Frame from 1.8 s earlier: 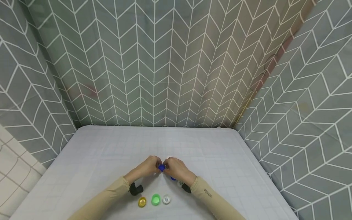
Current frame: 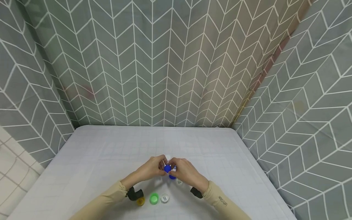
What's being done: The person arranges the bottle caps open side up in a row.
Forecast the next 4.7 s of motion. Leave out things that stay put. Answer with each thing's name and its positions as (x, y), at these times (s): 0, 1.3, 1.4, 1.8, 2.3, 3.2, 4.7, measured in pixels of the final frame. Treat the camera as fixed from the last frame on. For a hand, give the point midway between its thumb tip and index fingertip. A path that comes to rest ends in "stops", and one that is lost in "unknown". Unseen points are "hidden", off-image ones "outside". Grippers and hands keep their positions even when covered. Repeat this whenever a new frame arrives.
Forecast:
dark blue bottle cap: (167, 169) (171, 167) (171, 167) (169, 167) (171, 172) (175, 192) (176, 198)
left hand: (165, 172) (167, 168) (167, 168) (166, 170) (168, 175) (173, 195) (173, 194)
right hand: (167, 171) (169, 169) (169, 170) (167, 168) (169, 174) (174, 196) (174, 194)

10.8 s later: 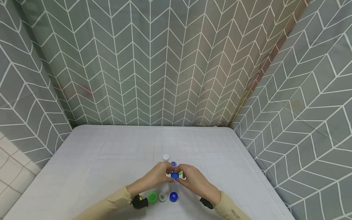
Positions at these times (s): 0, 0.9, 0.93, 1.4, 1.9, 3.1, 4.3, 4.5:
blue bottle cap: (175, 176) (185, 193) (185, 193) (183, 194) stops
left hand: (174, 179) (186, 198) (186, 198) (183, 199) (183, 199) (176, 180) (175, 185) (175, 185)
right hand: (175, 178) (186, 199) (186, 199) (185, 200) (184, 200) (180, 180) (179, 185) (179, 185)

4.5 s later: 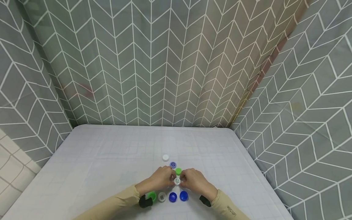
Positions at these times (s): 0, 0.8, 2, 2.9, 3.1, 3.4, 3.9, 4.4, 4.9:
white printed bottle cap: (177, 181) (177, 180) (175, 173) (174, 170) (174, 170) (176, 169) stops
left hand: (174, 185) (174, 184) (173, 177) (171, 175) (172, 175) (174, 172) (173, 171) (173, 173) (175, 171)
right hand: (178, 185) (178, 183) (175, 176) (173, 174) (173, 174) (174, 172) (173, 171) (175, 173) (176, 170)

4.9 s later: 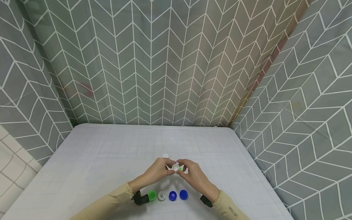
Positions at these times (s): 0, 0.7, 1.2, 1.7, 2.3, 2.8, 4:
white printed bottle cap: (175, 167) (179, 167) (184, 168) (190, 176) (194, 190) (194, 193) (194, 195)
left hand: (175, 170) (178, 171) (182, 171) (188, 179) (193, 195) (192, 199) (191, 194)
right hand: (176, 169) (179, 170) (184, 171) (191, 179) (196, 195) (195, 199) (191, 193)

